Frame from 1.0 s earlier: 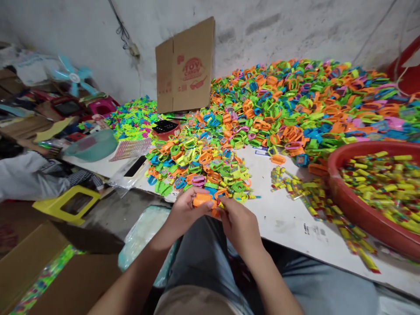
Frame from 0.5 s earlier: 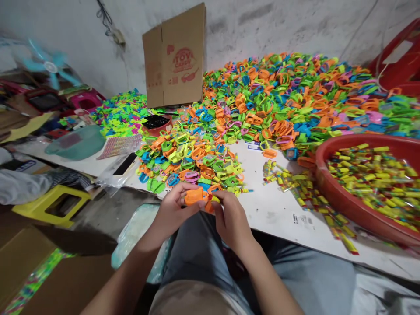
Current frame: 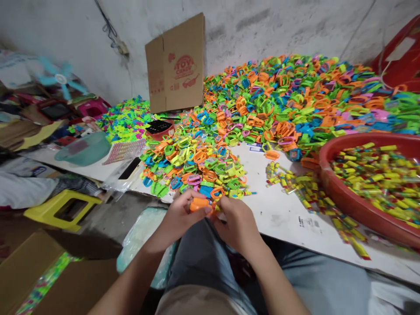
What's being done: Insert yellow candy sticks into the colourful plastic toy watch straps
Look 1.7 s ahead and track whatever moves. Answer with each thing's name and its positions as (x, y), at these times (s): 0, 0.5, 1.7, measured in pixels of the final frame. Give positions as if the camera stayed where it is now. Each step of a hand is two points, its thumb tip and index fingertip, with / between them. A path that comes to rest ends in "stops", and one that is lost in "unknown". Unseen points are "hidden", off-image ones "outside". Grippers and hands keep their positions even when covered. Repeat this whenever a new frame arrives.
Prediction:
orange toy watch: (199, 205) (149, 154) hidden
yellow candy stick: (215, 207) (161, 150) hidden
left hand: (209, 206)/(204, 200) (160, 153)/(154, 150) (135, 167)/(132, 165)
right hand: (213, 210)/(216, 212) (222, 196)/(227, 182) (205, 206)/(199, 210)

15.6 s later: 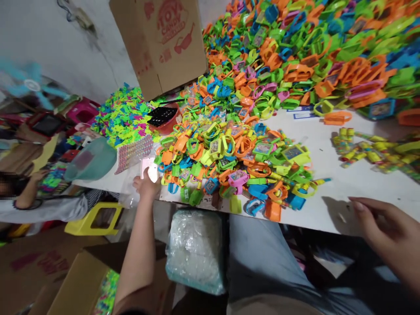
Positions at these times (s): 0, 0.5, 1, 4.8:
right hand: (355, 206)/(351, 201) (354, 208)/(351, 201) (354, 207)/(352, 202) (313, 98)/(314, 83)

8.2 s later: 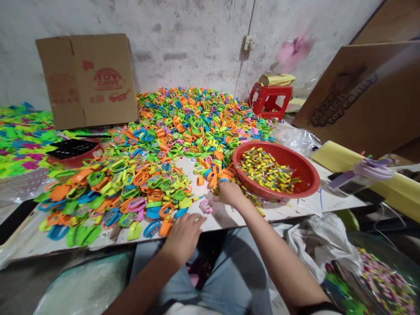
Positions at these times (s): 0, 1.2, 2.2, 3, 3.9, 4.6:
pink toy watch: (206, 207) (192, 256) (178, 274) (174, 253) (184, 239) (170, 238)
yellow candy stick: hidden hidden (196, 282) (195, 246) (198, 237) (189, 235)
left hand: (199, 229)/(207, 221) (196, 247)/(196, 239) (175, 263)/(188, 247) (181, 258)/(181, 236) (191, 239)/(191, 227) (176, 234)/(175, 243)

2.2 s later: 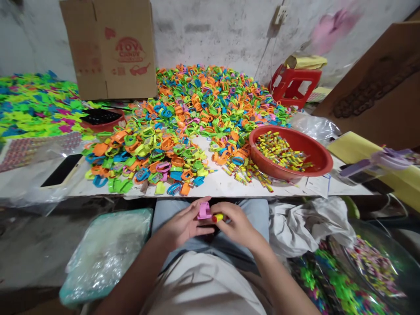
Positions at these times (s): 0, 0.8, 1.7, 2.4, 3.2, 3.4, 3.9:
pink toy watch: (204, 211) (201, 197) (205, 193) (193, 192) hidden hidden hidden
yellow candy stick: (218, 218) (217, 194) (216, 194) (208, 192) hidden hidden hidden
left hand: (202, 203)/(209, 198) (205, 202)/(204, 189) (210, 194)/(209, 187) (198, 190)/(196, 197) (211, 145)/(210, 144) (226, 156)/(224, 156) (234, 171)/(228, 171)
right hand: (213, 217)/(208, 217) (217, 195)/(214, 194) (215, 199)/(214, 197) (213, 194)/(216, 186) (242, 161)/(243, 162) (244, 164)/(245, 165) (238, 163)/(232, 169)

